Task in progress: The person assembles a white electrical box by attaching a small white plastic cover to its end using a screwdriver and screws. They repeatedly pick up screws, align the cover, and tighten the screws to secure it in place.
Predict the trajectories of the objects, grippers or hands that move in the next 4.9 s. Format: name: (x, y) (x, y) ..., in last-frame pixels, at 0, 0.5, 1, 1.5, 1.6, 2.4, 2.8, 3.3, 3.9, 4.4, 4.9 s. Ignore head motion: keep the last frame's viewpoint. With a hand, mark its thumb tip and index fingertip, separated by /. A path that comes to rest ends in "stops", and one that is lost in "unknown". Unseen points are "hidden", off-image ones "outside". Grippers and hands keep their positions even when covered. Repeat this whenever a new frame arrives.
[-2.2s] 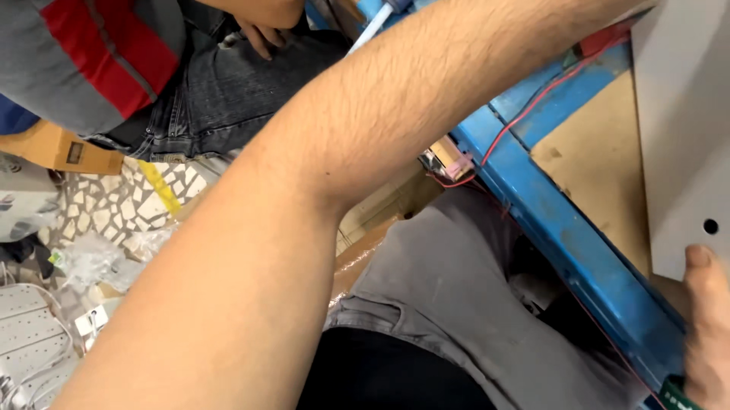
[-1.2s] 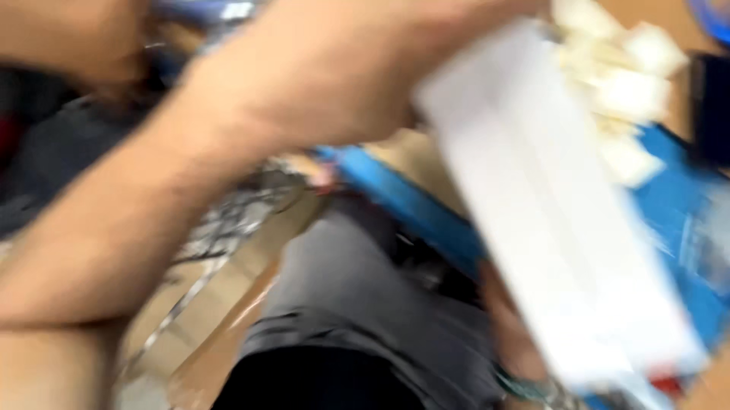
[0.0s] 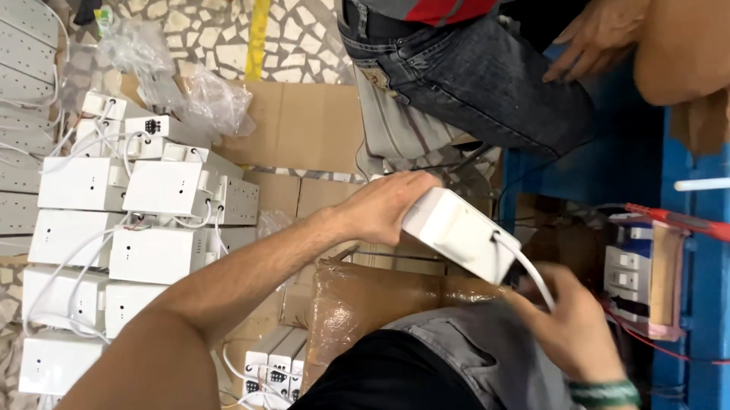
white electrical box with cable: (456, 231) (404, 200) (409, 204) (438, 202) (447, 204) (507, 203) (507, 205) (530, 210) (549, 216) stops
left hand: (411, 229)/(437, 192) (376, 211)/(374, 181) (405, 207)/(413, 215) (433, 216)/(433, 220) (441, 217)/(439, 223) (501, 224)/(501, 228) (506, 241)/(505, 244) (521, 255)/(521, 259) (490, 235)/(483, 241) (478, 201)/(484, 200) (529, 246)/(523, 240)
right hand: (506, 294)/(536, 268) (471, 273)/(448, 267) (420, 254)/(405, 256) (450, 279)/(442, 286) (458, 282)/(448, 286) (507, 298)/(490, 291) (535, 305)/(512, 296) (535, 310)/(515, 300) (516, 325)/(508, 296) (541, 337)/(534, 311) (552, 348)/(542, 323)

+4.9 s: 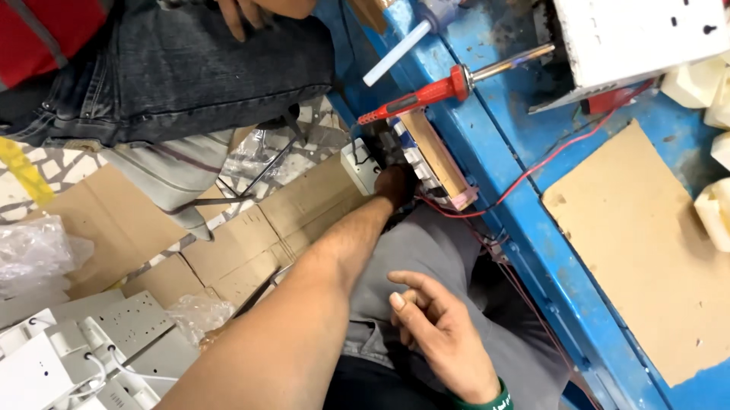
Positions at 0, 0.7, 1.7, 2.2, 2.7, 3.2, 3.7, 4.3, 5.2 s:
white electrical box with cable: hidden hidden hidden hidden hidden hidden (456, 380) (456, 380) (472, 407)
left hand: (413, 181)/(408, 179) (377, 207)/(377, 202) (317, 221)/(325, 214) (325, 227)/(329, 219) (323, 236)/(324, 231) (371, 273)/(362, 265) (445, 344)/(460, 322) (433, 314)/(428, 299) (436, 313)/(429, 308)
right hand: (396, 305)/(388, 281) (394, 302)/(386, 279) (390, 306)/(383, 284) (396, 304)/(390, 281) (392, 304)/(385, 282) (447, 331)/(452, 305) (535, 382)/(529, 351) outside/(442, 406) outside/(441, 407)

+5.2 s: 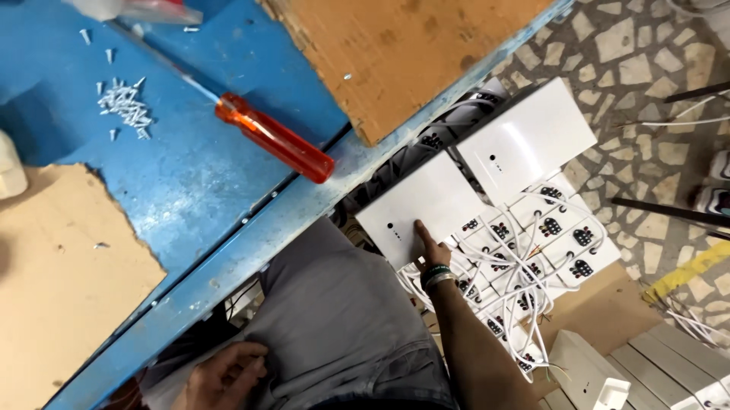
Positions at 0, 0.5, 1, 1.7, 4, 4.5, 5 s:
white electrical box with cable: (420, 211) (421, 208) (419, 233) hidden hidden hidden outside
left hand: (257, 363)/(262, 353) (256, 359)/(262, 347) (262, 347)/(268, 335) (260, 342)/(263, 325) outside outside unknown
right hand: (419, 223)/(426, 233) (390, 237)/(386, 195) (389, 209)/(369, 173) (421, 238)/(398, 202) unknown

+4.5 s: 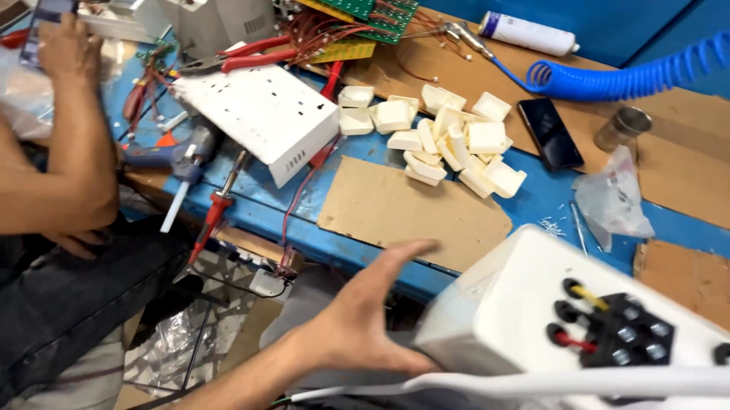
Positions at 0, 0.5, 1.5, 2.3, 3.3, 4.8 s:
white electrical box with cable: hidden (482, 279) (418, 190) (426, 187) (404, 182) (417, 166)
small white plastic cover: (504, 179) (504, 179) (504, 179) (504, 179) (580, 237) (449, 374)
red-handled screwdriver: (579, 231) (579, 231) (579, 231) (579, 231) (579, 231) (606, 260)
left hand: (433, 361)/(421, 237) (407, 287)/(465, 197) (379, 209)/(450, 156) (432, 216)/(437, 152) (367, 205)/(446, 164) (444, 342)/(463, 373)

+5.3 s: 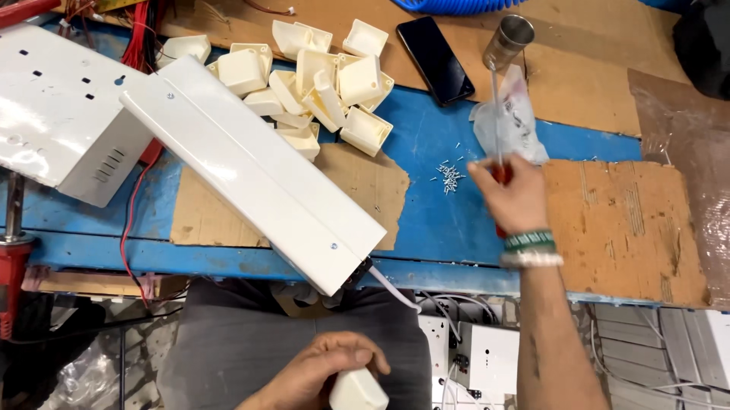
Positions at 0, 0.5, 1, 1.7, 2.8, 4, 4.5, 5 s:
small white plastic cover: (358, 392) (344, 391) (349, 397) (355, 398) (275, 396) (381, 349) (370, 351) (365, 321)
red-handled screwdriver: (500, 165) (468, 130) (508, 260) (435, 351) outside (424, 362) (410, 372) (424, 390)
small silver screw: hidden hidden hidden (392, 335) (330, 340) (439, 241) (440, 262) (463, 290)
left hand: (364, 353)/(378, 369) (366, 354)/(375, 365) (377, 347)/(387, 353) (379, 331)/(383, 342) (315, 344)/(322, 341) (363, 354)/(369, 328) (352, 329)/(366, 342) (338, 296)/(377, 313)
right hand: (484, 164)/(485, 170) (459, 145)/(463, 138) (470, 245)/(471, 238) (396, 344)/(405, 323) outside/(396, 396) (405, 353)/(399, 334) (380, 369)/(385, 340) outside/(405, 375)

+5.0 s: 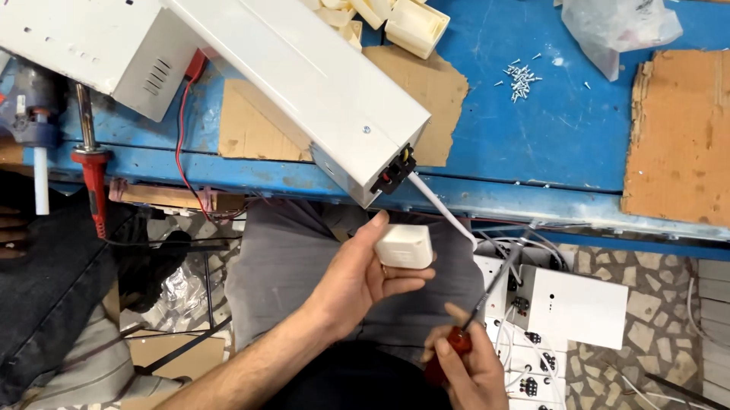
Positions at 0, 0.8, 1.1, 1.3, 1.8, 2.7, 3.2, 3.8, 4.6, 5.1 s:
white electrical box with cable: (306, 77) (306, 77) (306, 77) (306, 77) (306, 77) (306, 77) (306, 77) (306, 77) (306, 77) (313, 90)
small white plastic cover: (404, 246) (422, 207) (423, 208) (427, 213) (412, 188) (419, 187) (415, 179) (408, 178) (421, 185) (421, 185)
red-handled screwdriver: (468, 326) (521, 336) (531, 334) (536, 331) (568, 292) (582, 291) (563, 286) (561, 285) (569, 284) (564, 273)
small silver screw: (530, 228) (445, 212) (449, 213) (453, 221) hidden hidden hidden hidden hidden hidden
left hand: (379, 218)/(422, 241) (407, 205)/(425, 198) (414, 211)/(426, 196) (421, 218)/(426, 196) (415, 201)/(420, 180) (412, 195)/(421, 183) (414, 184)/(418, 178) (405, 188)/(418, 182) (374, 328)/(381, 264) outside
right hand: (441, 343)/(450, 308) (526, 367)/(541, 343) (533, 362)/(555, 336) (538, 362)/(555, 334) (579, 330)/(595, 293) (588, 325)/(603, 287) (572, 304)/(590, 280) (570, 303)/(583, 282) (576, 312)/(587, 287) (582, 296)/(582, 284)

